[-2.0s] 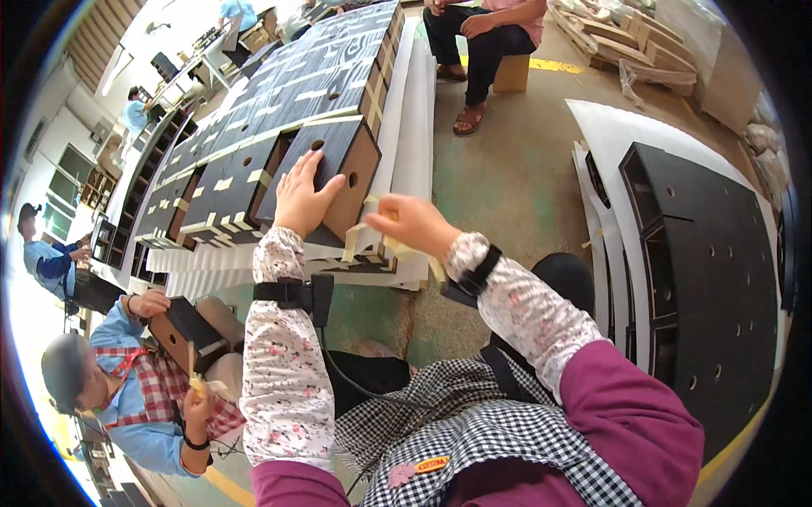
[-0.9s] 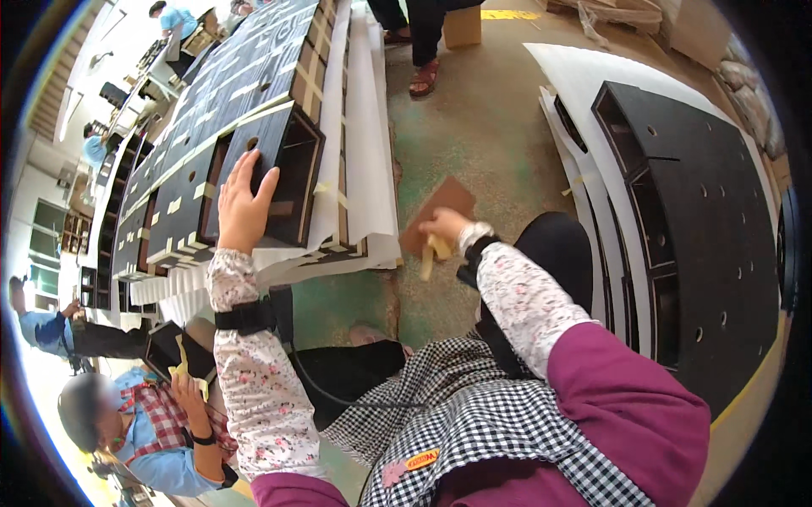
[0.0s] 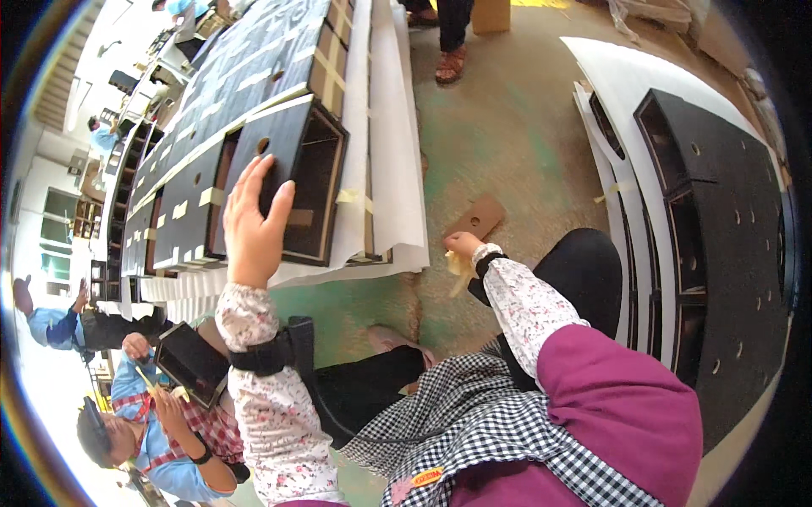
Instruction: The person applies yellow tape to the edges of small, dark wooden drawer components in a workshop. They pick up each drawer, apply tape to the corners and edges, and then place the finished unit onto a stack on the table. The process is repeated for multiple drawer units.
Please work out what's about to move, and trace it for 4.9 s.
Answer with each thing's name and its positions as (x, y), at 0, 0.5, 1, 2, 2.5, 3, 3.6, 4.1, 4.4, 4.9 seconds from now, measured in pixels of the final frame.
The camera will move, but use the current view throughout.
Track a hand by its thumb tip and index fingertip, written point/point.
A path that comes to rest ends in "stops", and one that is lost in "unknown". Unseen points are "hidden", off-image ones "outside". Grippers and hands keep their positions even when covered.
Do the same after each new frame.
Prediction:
dark wooden drawer box: (287, 180) (278, 187) (278, 187) (278, 187) (279, 184) (291, 196) (293, 198) (298, 199) (306, 194) (301, 192)
brown panel with hole: (476, 221) (469, 233) (460, 250) stops
bunch of yellow tape strips: (458, 266) (463, 256) (456, 299) (451, 297) (497, 279) (438, 228) (427, 122) (440, 114) (487, 116) (463, 112)
left hand: (287, 187)/(266, 160) (285, 261)/(287, 240) (375, 300)/(385, 279) (368, 242)/(375, 227) (314, 170)/(298, 137) (254, 242)/(273, 208) (299, 155)/(289, 130) (306, 143)/(294, 132) stops
right hand: (447, 242)/(445, 245) (461, 229)/(439, 195) (453, 256)/(425, 229) (435, 260)/(431, 243) (482, 211)/(470, 214) (398, 153)/(385, 152) (339, 141)/(334, 137) (354, 126)/(333, 125) (398, 137)/(367, 139) (380, 142)/(351, 137)

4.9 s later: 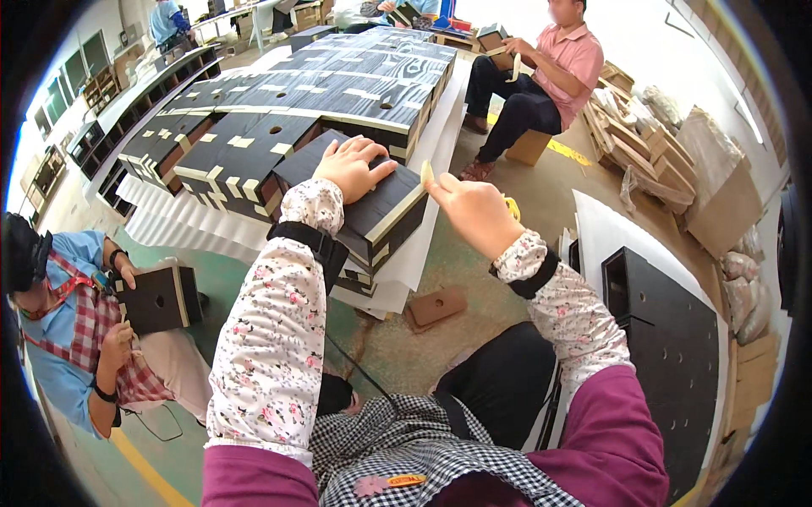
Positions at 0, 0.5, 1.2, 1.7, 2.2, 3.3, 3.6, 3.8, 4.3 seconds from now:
bunch of yellow tape strips: (510, 208) (447, 364) (417, 277) (431, 375) (452, 380) (413, 353) (411, 315) (393, 313) (432, 303)
left hand: (392, 167)/(382, 152) (387, 162)/(376, 152) (389, 163)/(378, 154) (392, 163)/(381, 154) (386, 157)/(369, 149) (379, 157)/(362, 149) (377, 155)/(362, 146) (383, 155)/(365, 146) (376, 150)/(367, 137)
right hand: (450, 198)/(434, 184) (420, 308)/(403, 300) (429, 190)/(429, 205) (429, 284)/(431, 301) (456, 327)/(460, 332) (404, 290)/(398, 287) (422, 243)/(415, 242) (405, 243)/(401, 246) (451, 259)/(434, 259)

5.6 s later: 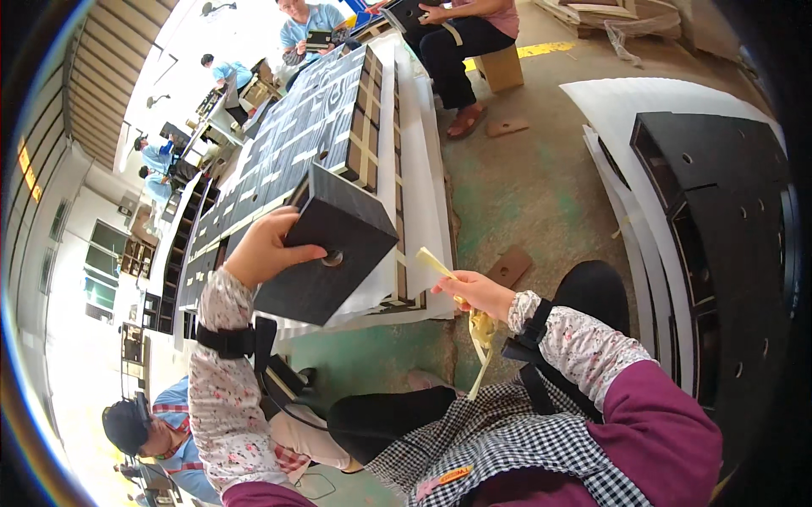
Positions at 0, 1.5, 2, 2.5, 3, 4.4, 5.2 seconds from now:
dark wooden drawer box: (326, 245) (332, 263) (355, 260) (353, 254) (354, 254) (343, 257) (337, 249)
bunch of yellow tape strips: (481, 327) (381, 188) (373, 204) (358, 192) (366, 202) (455, 263) (433, 338)
left hand: (321, 257)/(311, 237) (353, 345)/(366, 321) (351, 217)/(343, 208) (351, 214)/(340, 207) (351, 212)/(341, 208) (358, 263)/(334, 223) (375, 275)/(336, 232)
right hand: (441, 279)/(435, 293) (392, 192)/(386, 181) (390, 198)/(386, 199) (377, 189)/(377, 192) (381, 213)/(384, 210) (420, 182)/(411, 200) (398, 318)/(414, 331)

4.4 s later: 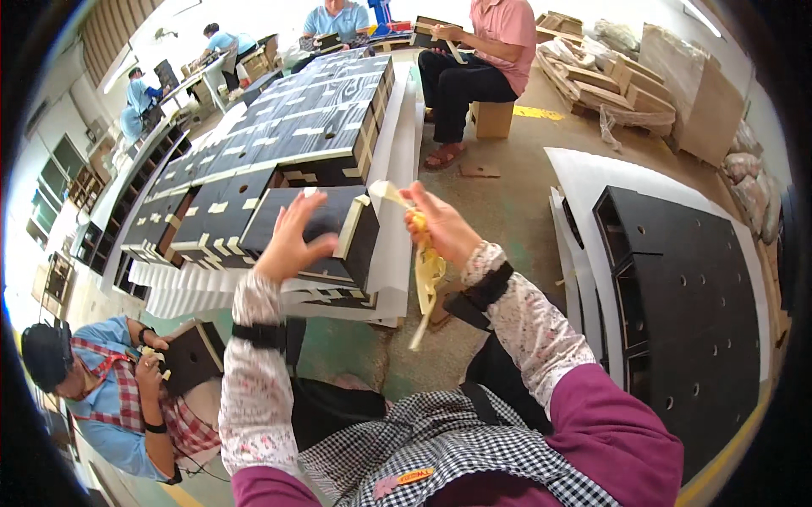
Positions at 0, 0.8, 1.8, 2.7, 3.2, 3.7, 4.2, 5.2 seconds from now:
dark wooden drawer box: (320, 234) (315, 226) stops
bunch of yellow tape strips: (428, 264) (402, 325) (423, 309) (419, 303) (408, 291) (385, 245) (399, 243) (405, 243)
left hand: (336, 243)/(321, 199) (347, 259)/(322, 207) (356, 285)/(350, 271) (393, 296)/(387, 267) (350, 269)/(355, 248) (345, 233)/(323, 204) (349, 230)/(321, 202) unknown
right hand: (420, 183)/(400, 199) (373, 299)/(384, 315) (416, 294)/(412, 283) (465, 268)/(441, 239) (411, 259)/(401, 267) (355, 198)/(360, 199) (360, 200)/(357, 199) (370, 202)/(369, 202)

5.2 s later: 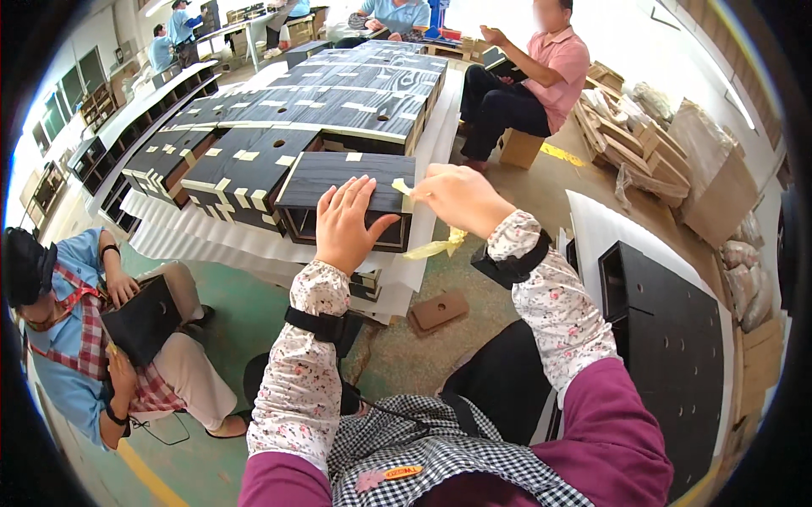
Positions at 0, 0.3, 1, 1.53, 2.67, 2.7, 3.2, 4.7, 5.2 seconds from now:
dark wooden drawer box: (348, 198) (348, 198) (358, 194) (360, 188) (360, 186) (359, 187) (359, 185) (363, 233) (337, 213)
bunch of yellow tape strips: (444, 243) (452, 269) (369, 346) (457, 350) (323, 248) (316, 248) (352, 186) (452, 317) (446, 321)
right hand: (422, 194)/(419, 193) (451, 255)/(439, 249) (405, 354)/(395, 352) (441, 299)/(427, 293) (341, 229)/(335, 221) (333, 246)/(326, 238) (365, 199)/(369, 202) (460, 274)/(453, 263) (447, 274)/(436, 273)

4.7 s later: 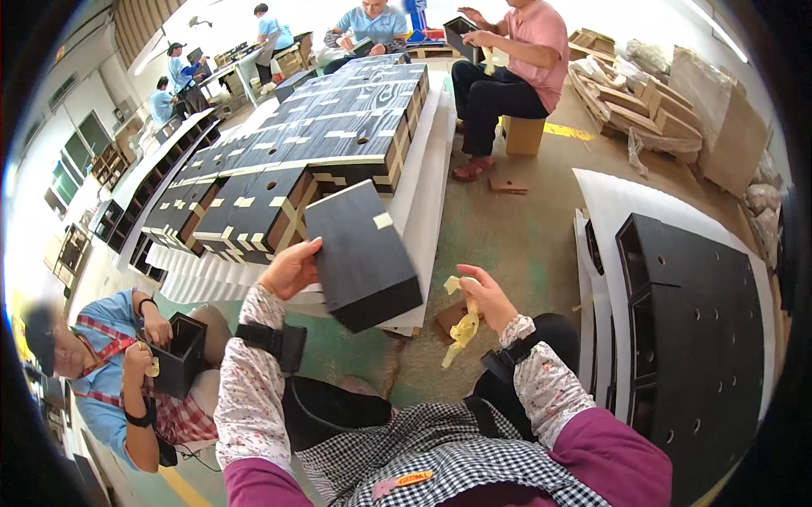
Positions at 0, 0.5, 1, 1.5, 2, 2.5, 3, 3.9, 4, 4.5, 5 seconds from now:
dark wooden drawer box: (363, 256) (340, 240) (346, 229) (345, 229) (344, 229) (358, 239) (357, 235) (352, 230) (351, 231) stops
bunch of yellow tape strips: (463, 323) (454, 329) (415, 294) (405, 309) (389, 278) (371, 241) (504, 215) (459, 297) (456, 298) (465, 272) (472, 210)
left hand: (316, 239)/(333, 243) (320, 205)/(321, 194) (345, 266)/(334, 225) (332, 258)/(337, 225) (337, 256)/(340, 223) (339, 262)/(356, 228) (313, 253)/(341, 227) (395, 212)/(390, 202) (396, 211)/(389, 202) (393, 210)/(384, 205) (367, 202)/(366, 190)
right hand: (463, 280)/(457, 270) (447, 283)/(439, 283) (386, 262)/(382, 249) (379, 261)/(375, 262) (360, 263)/(372, 246) (386, 240)/(392, 233) (486, 171)/(479, 175) (445, 254)/(436, 253) (441, 255)/(432, 254) (452, 224)/(442, 222) (406, 216)/(400, 208)

